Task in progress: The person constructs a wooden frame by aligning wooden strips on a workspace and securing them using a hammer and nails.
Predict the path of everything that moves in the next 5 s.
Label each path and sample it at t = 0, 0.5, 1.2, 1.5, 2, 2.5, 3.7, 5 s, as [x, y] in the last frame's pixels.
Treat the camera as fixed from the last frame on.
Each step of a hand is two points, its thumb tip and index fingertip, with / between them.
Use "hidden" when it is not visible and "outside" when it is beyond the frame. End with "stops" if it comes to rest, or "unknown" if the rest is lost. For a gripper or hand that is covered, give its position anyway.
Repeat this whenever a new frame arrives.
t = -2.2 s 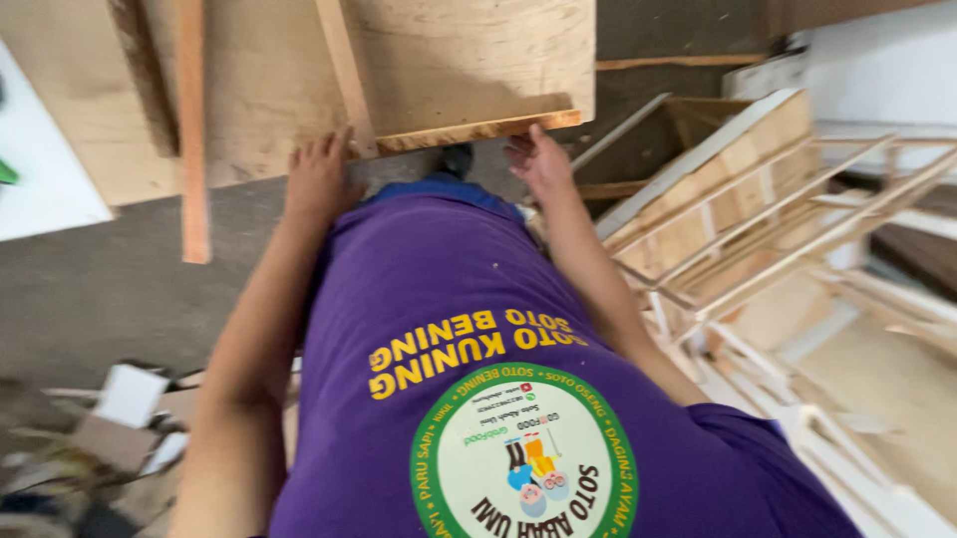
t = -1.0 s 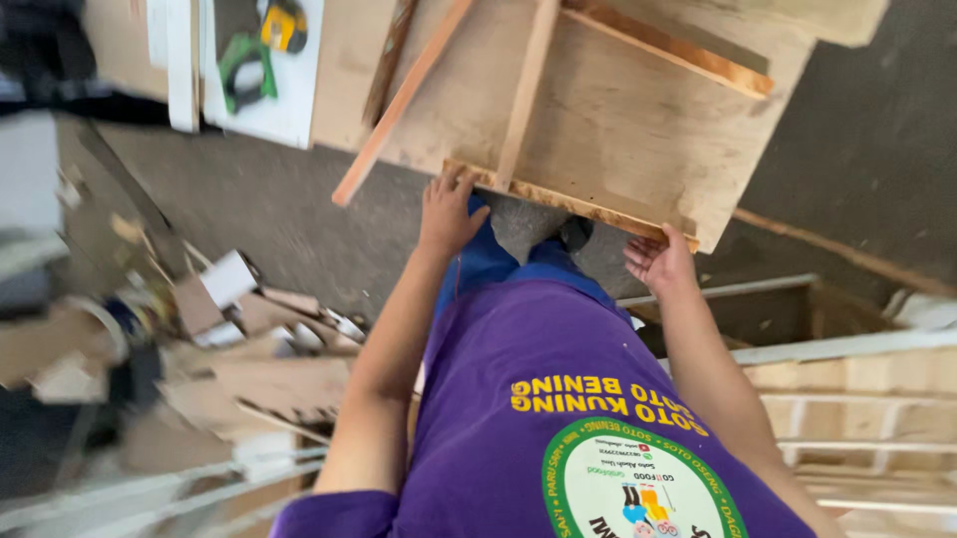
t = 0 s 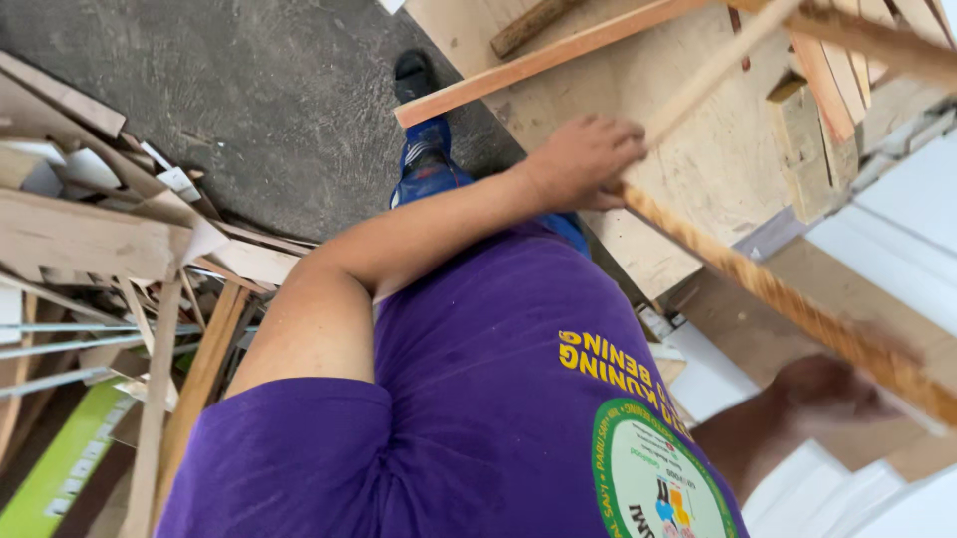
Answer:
H-shaped wooden frame: [718, 72] [644, 61] [605, 66] [603, 70] [594, 66] [617, 49] [682, 40] outside
left hand: [610, 212]/[649, 160] [604, 199]/[630, 165] [525, 137]/[515, 113] [505, 105]/[492, 83] [474, 92]/[463, 86] [498, 77]/[485, 48] [550, 123]/[530, 105] [495, 45]/outside
right hand: [870, 375]/[897, 354] [616, 212]/[678, 171] [565, 177]/[588, 153] [558, 173]/[570, 156] [577, 186]/[607, 162] [596, 191]/[616, 173] outside [781, 103]/[814, 91]

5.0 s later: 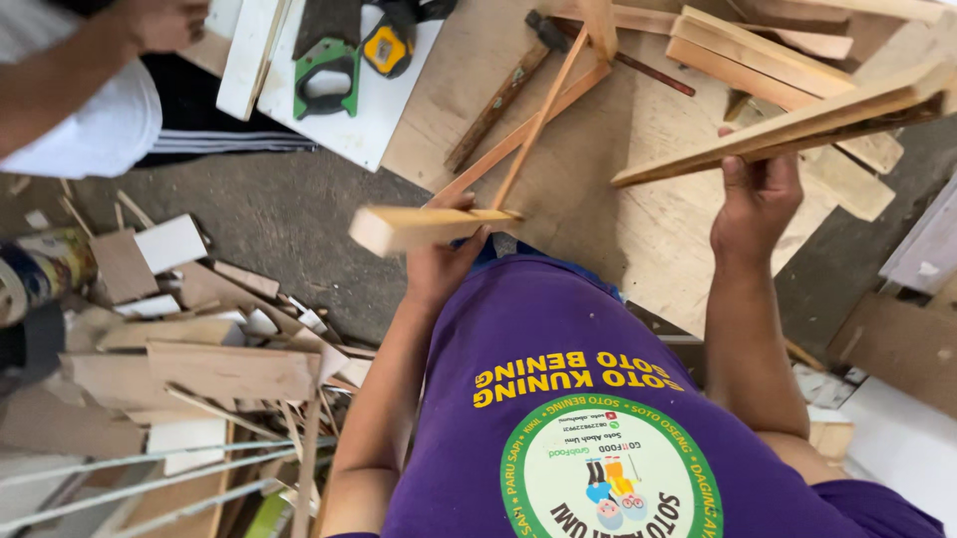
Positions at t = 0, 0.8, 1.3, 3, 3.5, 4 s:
H-shaped wooden frame: [541, 120] [595, 99] [602, 95] [612, 157] stops
bunch of pale wooden strips: [785, 131] [783, 108] [794, 86] hidden hidden hidden
left hand: [488, 229]/[468, 197] [531, 222]/[524, 201] [532, 220]/[521, 198] [525, 263]/[524, 236] stops
right hand: [726, 154]/[749, 133] [737, 140]/[802, 56] [728, 86]/[767, 26] unknown

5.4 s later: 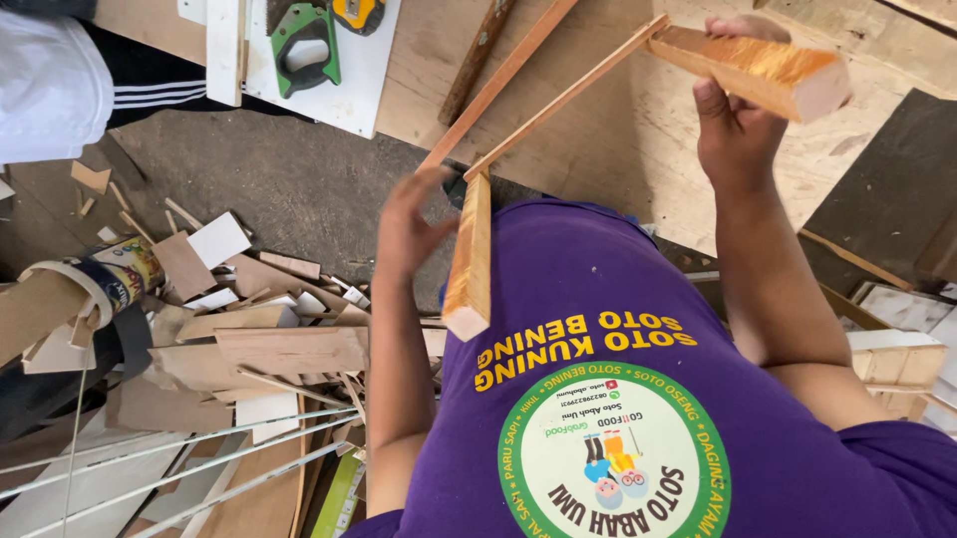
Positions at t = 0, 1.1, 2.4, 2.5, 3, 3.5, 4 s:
H-shaped wooden frame: [565, 97] [633, 133] [582, 121] [549, 149] [581, 147] [581, 155] [571, 148]
long reddish wooden strip: [501, 78] [157, 33] [661, 45] [824, 41] [881, 96] [891, 85] [895, 62]
left hand: [454, 223]/[449, 179] [396, 255]/[388, 245] [533, 202]/[521, 167] [534, 205]/[523, 171] [507, 207]/[521, 180] [511, 209]/[531, 197] [512, 216]/[521, 207]
right hand: [695, 82]/[727, 31] [695, 68]/[740, 11] [663, 173]/[689, 109] [619, 223]/[625, 119] [782, 133]/[795, 110] [800, 96]/[867, 39] [802, 64]/[856, 14]

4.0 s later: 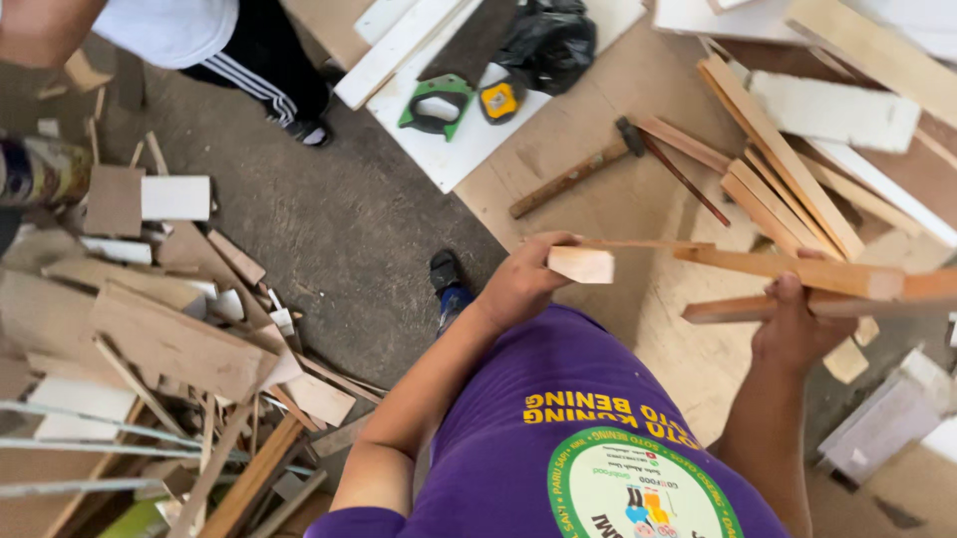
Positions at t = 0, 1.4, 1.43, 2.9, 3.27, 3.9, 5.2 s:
H-shaped wooden frame: [636, 245] [601, 253] [603, 255] [612, 273] [610, 266] [534, 263] [517, 253]
long reddish wooden strip: [830, 305] [706, 377] [704, 379] [692, 376] [746, 436] [724, 378] [675, 319]
left hand: [561, 276]/[578, 269] [594, 293]/[615, 256] [594, 294]/[616, 259] [568, 295]/[589, 267] [528, 262]/[532, 230] [402, 246]/[395, 226] [414, 273]/[398, 247]
right hand: [784, 273]/[821, 259] [721, 353]/[726, 356] [715, 354]/[721, 354] [672, 362]/[695, 361] [672, 388]/[691, 390] [677, 377]/[687, 377] [648, 347]/[652, 342]

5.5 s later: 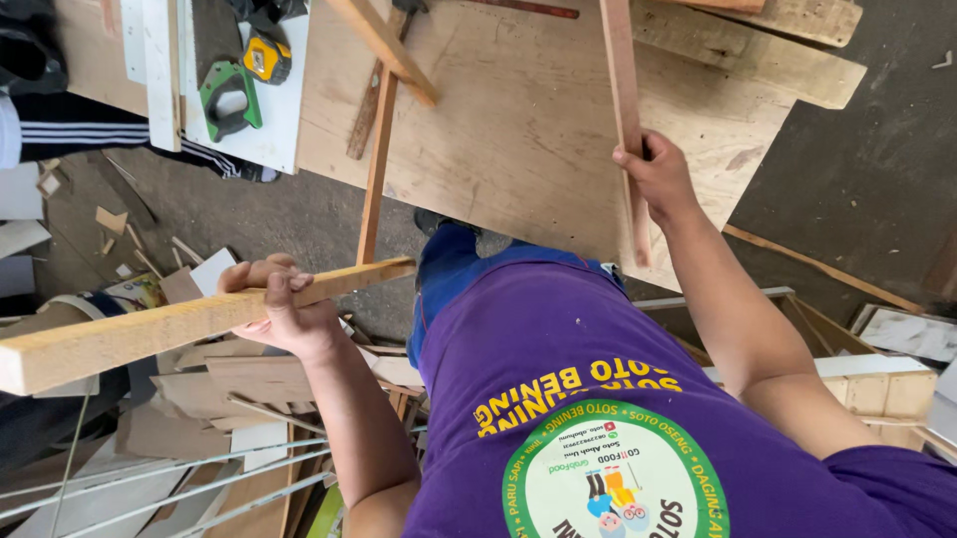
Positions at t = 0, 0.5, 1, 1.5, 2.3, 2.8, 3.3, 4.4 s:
H-shaped wooden frame: [377, 164] [399, 123] [393, 131] [390, 153] [382, 128] [380, 125] [399, 111] [414, 97]
long reddish wooden strip: [627, 105] [723, 128] [723, 111] [714, 33] [778, 81] [776, 87] [769, 84] [612, 125]
left hand: [276, 275]/[240, 262] [291, 237]/[270, 225] [301, 242]/[296, 215] [343, 265]/[350, 229] [331, 260]/[340, 229] [327, 261]/[330, 228] [334, 248]/[329, 216] [294, 246]/[297, 221]
right hand: [616, 154]/[620, 140] [626, 123]/[654, 94] [622, 138]/[636, 108] [608, 108]/[619, 75] [658, 118]/[672, 93] [657, 122]/[674, 91] [663, 112]/[677, 84] [608, 125]/[606, 105]

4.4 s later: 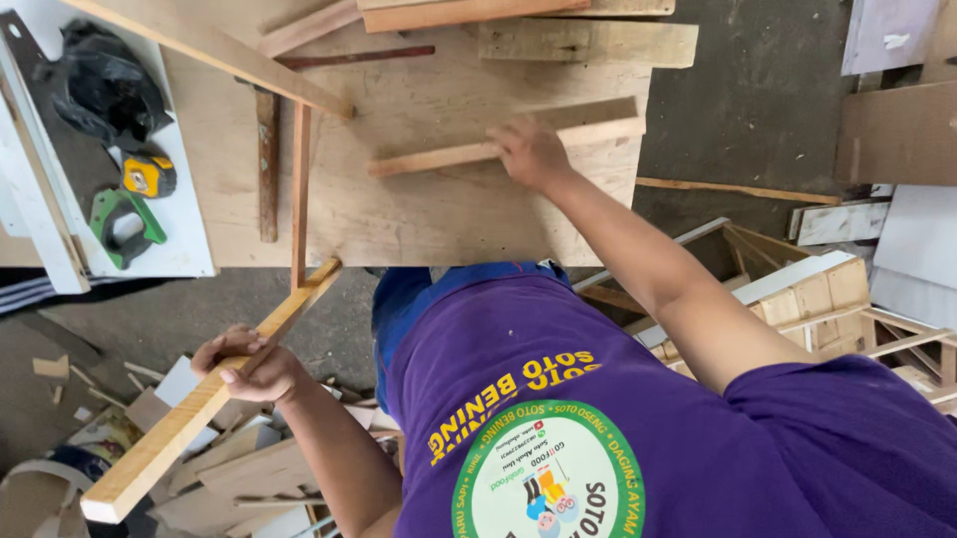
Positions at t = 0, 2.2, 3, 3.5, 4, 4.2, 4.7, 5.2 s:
H-shaped wooden frame: [301, 191] [329, 185] [317, 197] [320, 199] [338, 185] [339, 193] [332, 203] [330, 206]
thin pinkish wooden slat: hidden outside [645, 60] outside outside outside outside hidden
short orange wooden strip: [471, 12] [471, 12] [471, 12] [471, 12] outside outside [437, 98] [440, 84]
left hand: [224, 375]/[221, 347] [279, 321]/[259, 310] [327, 314]/[315, 309] [311, 329]/[301, 322] [314, 322]/[296, 314] [315, 324]/[297, 316] [308, 333]/[290, 324] [310, 334]/[297, 327]
right hand: [500, 151]/[492, 134] outside [771, 103]/[740, 92] outside [528, 17]/outside [526, 22]/[525, 3] [493, 135]/[459, 102] [499, 98]/[467, 74]

